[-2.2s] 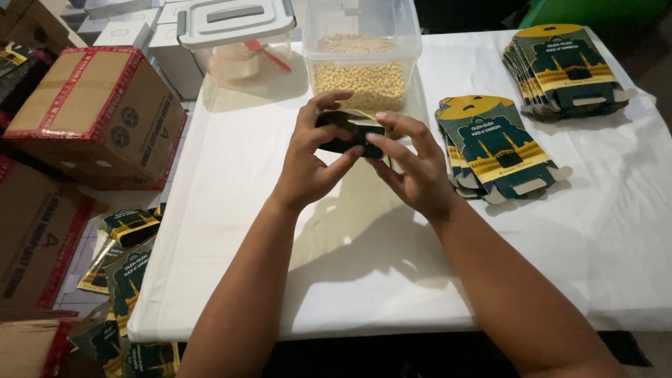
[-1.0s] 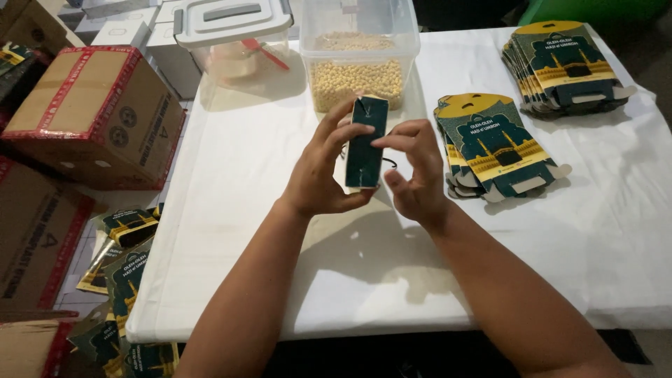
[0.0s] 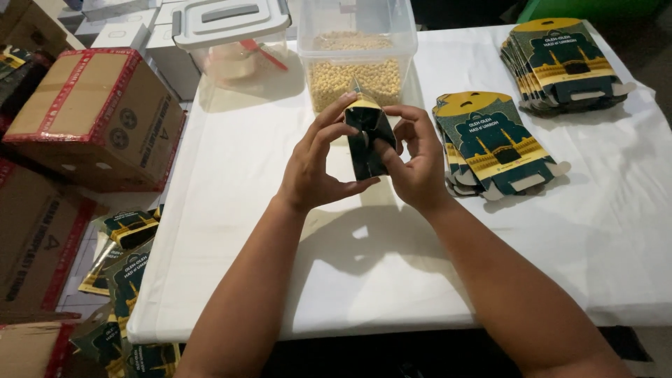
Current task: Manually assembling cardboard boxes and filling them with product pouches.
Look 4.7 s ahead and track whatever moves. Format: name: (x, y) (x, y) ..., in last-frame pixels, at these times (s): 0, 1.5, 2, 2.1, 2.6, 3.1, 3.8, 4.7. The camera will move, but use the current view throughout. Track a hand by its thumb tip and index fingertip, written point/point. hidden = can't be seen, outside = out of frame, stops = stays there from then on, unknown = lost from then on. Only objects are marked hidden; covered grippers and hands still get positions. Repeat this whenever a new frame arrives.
green and gold cardboard gift box: (369, 142) (364, 143) (374, 106) (371, 95) (361, 135) (349, 130) (355, 137) (344, 139)
left hand: (386, 172)/(358, 131) (367, 162)/(346, 124) (334, 128)/(308, 97) (322, 119)/(304, 97) (357, 139)/(317, 89) (362, 153)/(322, 90) (370, 163)/(341, 96) (329, 147)/(339, 95)
right hand: (378, 142)/(389, 110) (363, 162)/(386, 121) (386, 126)/(443, 87) (388, 124)/(446, 86) (388, 128)/(407, 100) (405, 121)/(406, 117) (400, 148)/(378, 132) (376, 144)/(373, 131)

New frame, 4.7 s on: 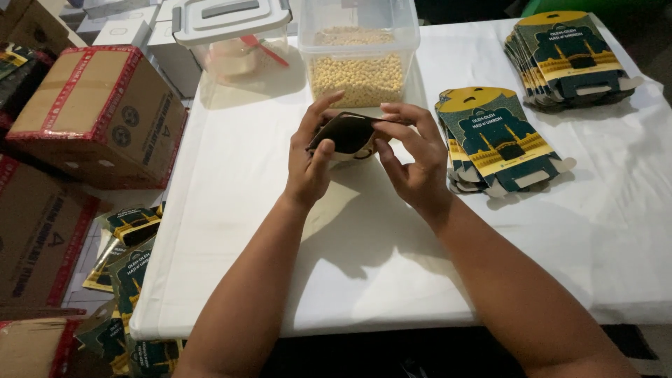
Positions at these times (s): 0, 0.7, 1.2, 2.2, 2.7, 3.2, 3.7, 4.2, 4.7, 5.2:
green and gold cardboard gift box: (344, 134) (350, 131) (351, 129) (356, 132) (360, 128) (360, 130) (135, 190) (126, 286) (131, 278) (131, 278)
left hand: (329, 143)/(340, 90) (327, 118)/(313, 88) (318, 122)/(322, 103) (350, 132)/(344, 126) (340, 139)/(296, 79) (353, 164)/(314, 104) (116, 210)/(98, 192) (159, 300)/(154, 275) (125, 198)/(119, 185) (378, 178)/(380, 160)
right hand: (377, 139)/(374, 126) (370, 141)/(371, 125) (376, 135)/(389, 109) (381, 135)/(382, 108) (389, 121)/(393, 100) (379, 125)/(400, 109) (362, 156)/(358, 155) (357, 168)/(356, 164) (363, 164)/(362, 156) (426, 130)/(428, 124)

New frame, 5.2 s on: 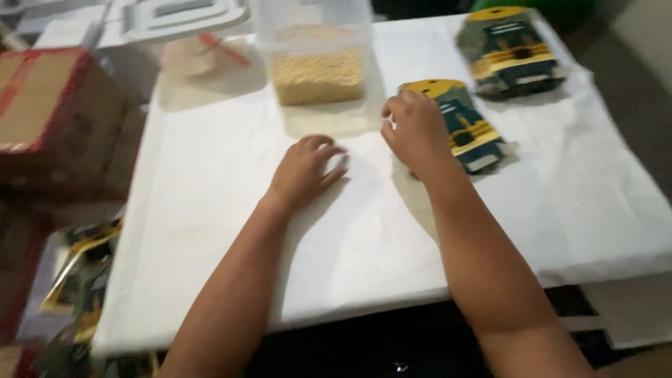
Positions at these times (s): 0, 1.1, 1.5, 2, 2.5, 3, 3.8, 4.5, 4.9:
green and gold cardboard gift box: (460, 124) (337, 98) (313, 122) (308, 116) (305, 112) (315, 131) stops
left hand: (343, 170)/(344, 152) (257, 111)/(316, 140) (298, 130)/(295, 112) (322, 177)/(274, 87) (325, 156)/(257, 93) (306, 160)/(306, 134) (290, 146)/(299, 128) (306, 152)/(317, 131) (322, 163)/(302, 133)
right hand: (386, 122)/(387, 116) (371, 85)/(377, 85) (365, 114)/(362, 96) (331, 164)/(326, 102) (335, 141)/(384, 85) (334, 142)/(330, 125) (351, 133)/(336, 120) (331, 159)/(341, 127) (324, 160)/(331, 139)

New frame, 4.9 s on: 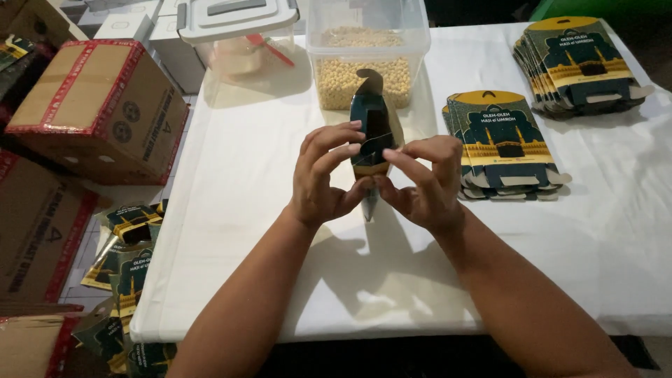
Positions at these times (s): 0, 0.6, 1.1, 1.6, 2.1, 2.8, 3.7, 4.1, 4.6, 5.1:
green and gold cardboard gift box: (373, 142) (375, 142) (380, 136) (382, 138) (380, 146) (381, 142) (373, 136) (370, 141) (385, 145) (389, 144)
left hand: (376, 180)/(360, 147) (376, 183)/(363, 167) (367, 184)/(361, 138) (351, 166)/(346, 122) (377, 182)/(384, 156) (377, 181)/(379, 166) (377, 167)/(355, 142) (349, 157)/(345, 144) (367, 163)/(369, 150) (380, 167)/(361, 156)
right hand: (376, 175)/(388, 155) (373, 175)/(378, 158) (372, 193)/(386, 153) (398, 145)/(400, 131) (402, 178)/(391, 154) (388, 173)/(396, 163) (380, 192)/(383, 148) (398, 164)/(403, 134) (376, 153)/(386, 153) (382, 153)/(394, 161)

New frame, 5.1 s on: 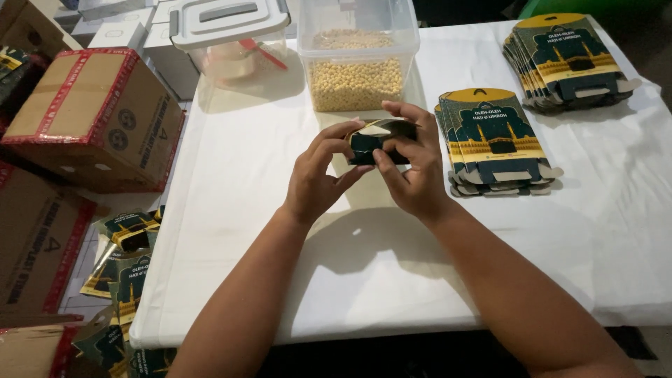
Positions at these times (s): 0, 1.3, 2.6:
green and gold cardboard gift box: (380, 143) (350, 146) (351, 136)
left hand: (373, 166)/(353, 155) (363, 163)/(365, 146) (378, 184)/(340, 121)
right hand: (374, 152)/(386, 160) (366, 150)/(361, 142) (362, 192)/(371, 154)

